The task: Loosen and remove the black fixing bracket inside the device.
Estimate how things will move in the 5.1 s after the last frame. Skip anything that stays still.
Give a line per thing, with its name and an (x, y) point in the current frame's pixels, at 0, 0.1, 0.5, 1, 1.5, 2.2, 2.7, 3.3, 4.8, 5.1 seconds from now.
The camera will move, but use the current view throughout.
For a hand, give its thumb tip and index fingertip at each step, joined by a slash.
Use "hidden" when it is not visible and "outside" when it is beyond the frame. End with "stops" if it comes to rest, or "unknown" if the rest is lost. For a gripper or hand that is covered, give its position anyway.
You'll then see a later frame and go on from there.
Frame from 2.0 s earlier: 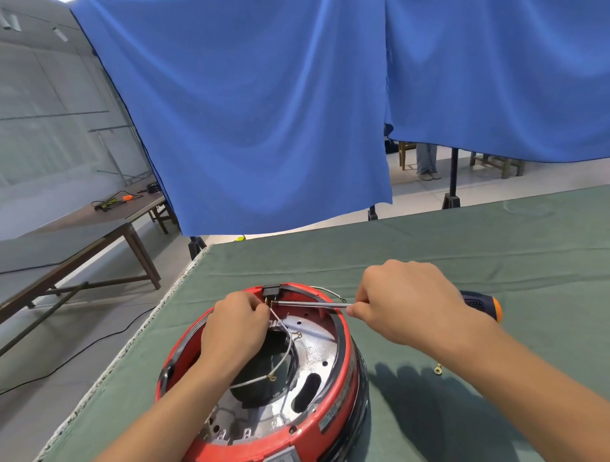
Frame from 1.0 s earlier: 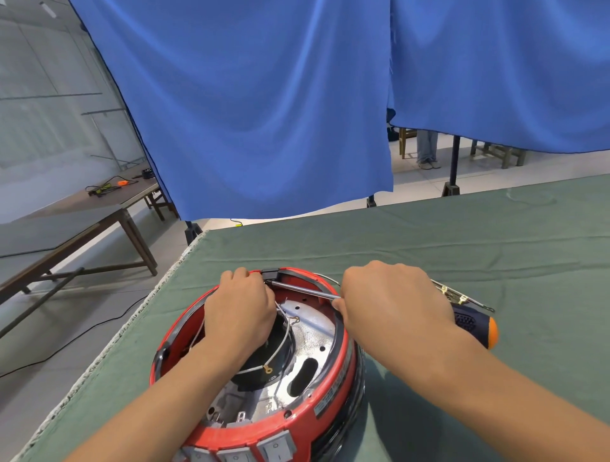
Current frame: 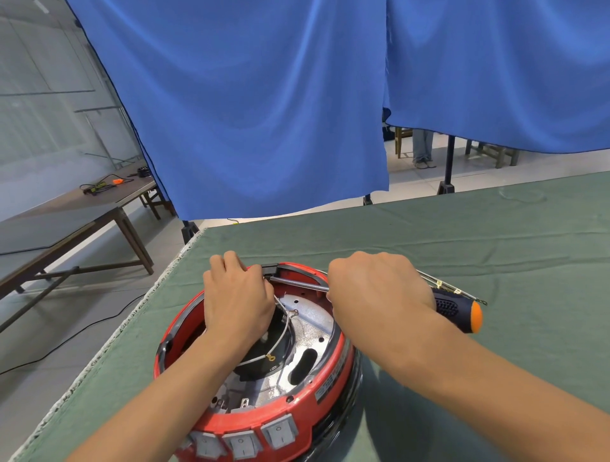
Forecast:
screwdriver with black and orange handle: (370, 297) (370, 295) (368, 278) (355, 246) (362, 278) (360, 255) (362, 266) (363, 267) (355, 254) (342, 273)
round red and black appliance base: (259, 364) (259, 364) (258, 364) (258, 362) (258, 362) (260, 360) (259, 360) (258, 360) (260, 350) (262, 351)
left hand: (259, 271)/(253, 283) (257, 274)/(253, 282) (255, 276)/(256, 289) (251, 274)/(252, 286) (252, 273)/(251, 282) (253, 273)/(252, 281) (251, 273)/(251, 280) (251, 274)/(251, 282) (249, 264)/(254, 274) (251, 289)/(254, 299)
right hand: (319, 287)/(344, 291) (322, 286)/(343, 291) (339, 261)/(353, 278) (330, 250)/(350, 249) (345, 269)/(337, 286) (339, 251)/(355, 260) (340, 261)/(355, 270) (344, 260)/(355, 270) (350, 262)/(354, 277) (342, 278)/(349, 291)

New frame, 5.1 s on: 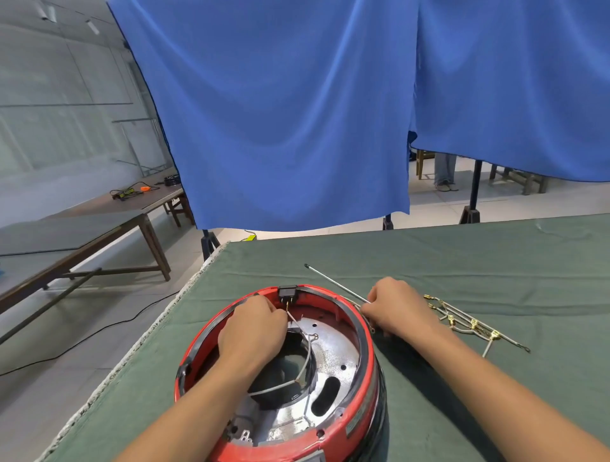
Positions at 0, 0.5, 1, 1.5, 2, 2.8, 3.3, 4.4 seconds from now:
screwdriver with black and orange handle: (368, 303) (370, 282) (394, 318) (377, 321) (380, 325) (375, 326) (368, 335) (364, 327)
white looped wire with brass terminals: (298, 378) (294, 380) (293, 363) (297, 354) (298, 354) (300, 353) (303, 351) (304, 348)
left hand: (274, 313)/(277, 324) (288, 314)/(297, 332) (282, 305)/(292, 324) (273, 301)/(286, 321) (275, 301)/(286, 323) (274, 303)/(290, 311) (277, 301)/(273, 300) (277, 294)/(277, 304)
right hand: (368, 308)/(375, 323) (356, 266)/(365, 299) (370, 299)/(398, 312) (354, 304)/(372, 314) (355, 305)/(364, 314) (354, 312)/(352, 319) (344, 324)/(335, 324) (347, 316)/(336, 314)

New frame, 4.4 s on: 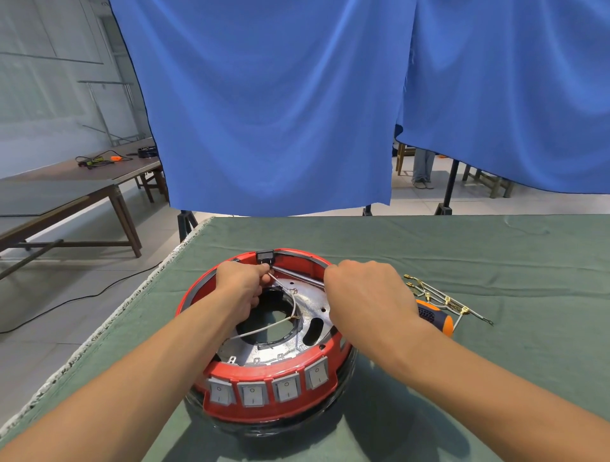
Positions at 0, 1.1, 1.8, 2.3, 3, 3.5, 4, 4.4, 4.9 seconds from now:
screwdriver with black and orange handle: (355, 295) (362, 281) (355, 274) (350, 251) (356, 267) (349, 250) (352, 263) (352, 255) (357, 272)
left hand: (267, 265)/(269, 274) (266, 267)/(272, 272) (259, 265)/(269, 276) (257, 266)/(268, 276) (258, 268)/(268, 277) stops
right hand: (339, 285)/(329, 283) (342, 274)/(349, 280) (329, 262)/(349, 271) (331, 252)/(349, 252) (328, 260)/(348, 267) (328, 249)/(344, 249) (325, 256)/(346, 263) (325, 253)/(344, 257) (340, 266)/(346, 268)

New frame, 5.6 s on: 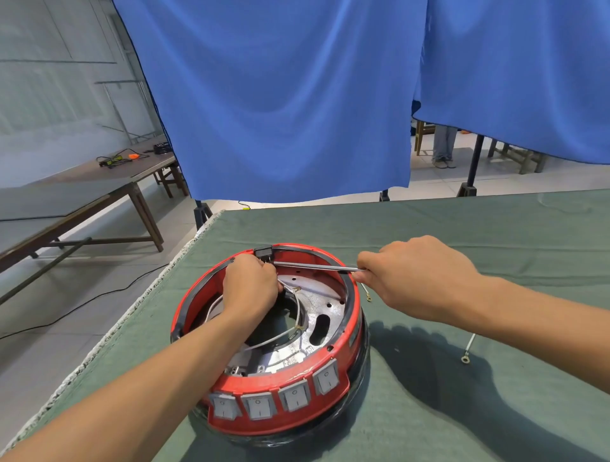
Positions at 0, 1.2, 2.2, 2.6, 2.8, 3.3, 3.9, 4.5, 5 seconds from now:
screwdriver with black and orange handle: (379, 272) (352, 246) (343, 252) (365, 233) (394, 218) (452, 209) (417, 218) (445, 255) (452, 283)
white looped wire with brass terminals: (296, 327) (330, 286) (319, 279) (346, 252) (351, 269) (387, 241) (381, 199) (445, 237) (420, 285)
left hand: (261, 268)/(275, 287) (311, 243)/(323, 252) (282, 224)/(302, 232) (304, 234)/(320, 248) (314, 245)/(314, 272) (344, 258)/(352, 241) (351, 229)/(357, 225) (387, 268)/(385, 270) (376, 261)/(365, 281)
right hand: (347, 265)/(375, 268) (323, 255)/(342, 268) (319, 267)/(329, 278) (345, 250)/(348, 261) (365, 228)/(370, 238) (417, 209)/(420, 214) (386, 207)/(381, 220) (414, 287)/(425, 280) (435, 309)/(459, 305)

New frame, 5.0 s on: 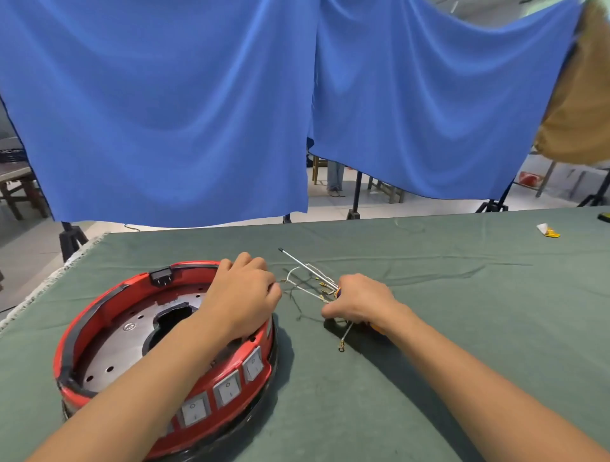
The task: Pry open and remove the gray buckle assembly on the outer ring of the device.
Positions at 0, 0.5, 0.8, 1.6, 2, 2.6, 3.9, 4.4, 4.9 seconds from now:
screwdriver with black and orange handle: (337, 289) (340, 278) (312, 270) (245, 249) (236, 247) (237, 249) (236, 249) (235, 252) (295, 270)
round red and black appliance base: (168, 358) (182, 341) (186, 345) (204, 355) (205, 356) (204, 359) (205, 363) (203, 362) (202, 360)
white looped wire with brass terminals: (307, 286) (292, 277) stops
small black socket bracket: (161, 277) (161, 277) (161, 277) (193, 273) (200, 269) (198, 271) hidden (193, 271) (193, 269)
left hand: (276, 274)/(267, 293) (275, 257)/(274, 263) (237, 296)/(228, 313) (198, 281)/(195, 263) (190, 272)/(188, 264) (195, 276)/(184, 264) (190, 267)/(187, 259) (195, 277)/(192, 268) (188, 266)/(194, 268)
right hand: (326, 312)/(344, 305) (318, 278)/(338, 292) (290, 275)/(301, 286) (240, 257)/(247, 261) (210, 261)/(234, 261) (215, 259)/(237, 257) (216, 255)/(240, 254) (211, 254)/(236, 257) (272, 259)/(299, 264)

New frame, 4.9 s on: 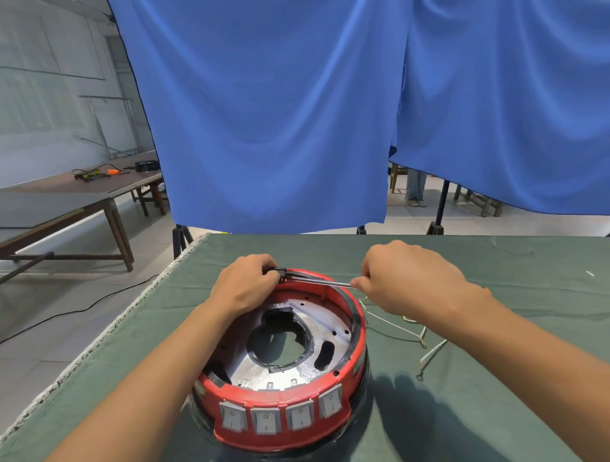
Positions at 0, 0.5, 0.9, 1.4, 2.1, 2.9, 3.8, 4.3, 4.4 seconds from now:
screwdriver with black and orange handle: (376, 288) (370, 291) (384, 255) (312, 263) (319, 264) (363, 249) (402, 304) (400, 295) (395, 290)
round red and black appliance base: (280, 360) (280, 357) (281, 358) (282, 352) (284, 363) (281, 371) (276, 339) (282, 312) (284, 312)
small black socket bracket: (278, 274) (287, 276) (284, 274) (294, 273) (311, 273) (338, 273) (382, 308) stops
left hand: (274, 271)/(278, 273) (275, 276)/(279, 266) (280, 271)/(277, 269) (269, 280)/(259, 284) (267, 262)/(266, 261) (336, 279)/(332, 265) (356, 283)/(340, 274) (328, 282)/(324, 291) (329, 294)/(316, 315)
right hand: (353, 273)/(380, 282) (340, 283)/(372, 289) (371, 251)/(402, 261) (304, 254)/(314, 259) (321, 257)/(321, 264) (328, 248)/(336, 266) (382, 301)/(392, 314) (398, 300)/(405, 310) (390, 293)/(393, 306)

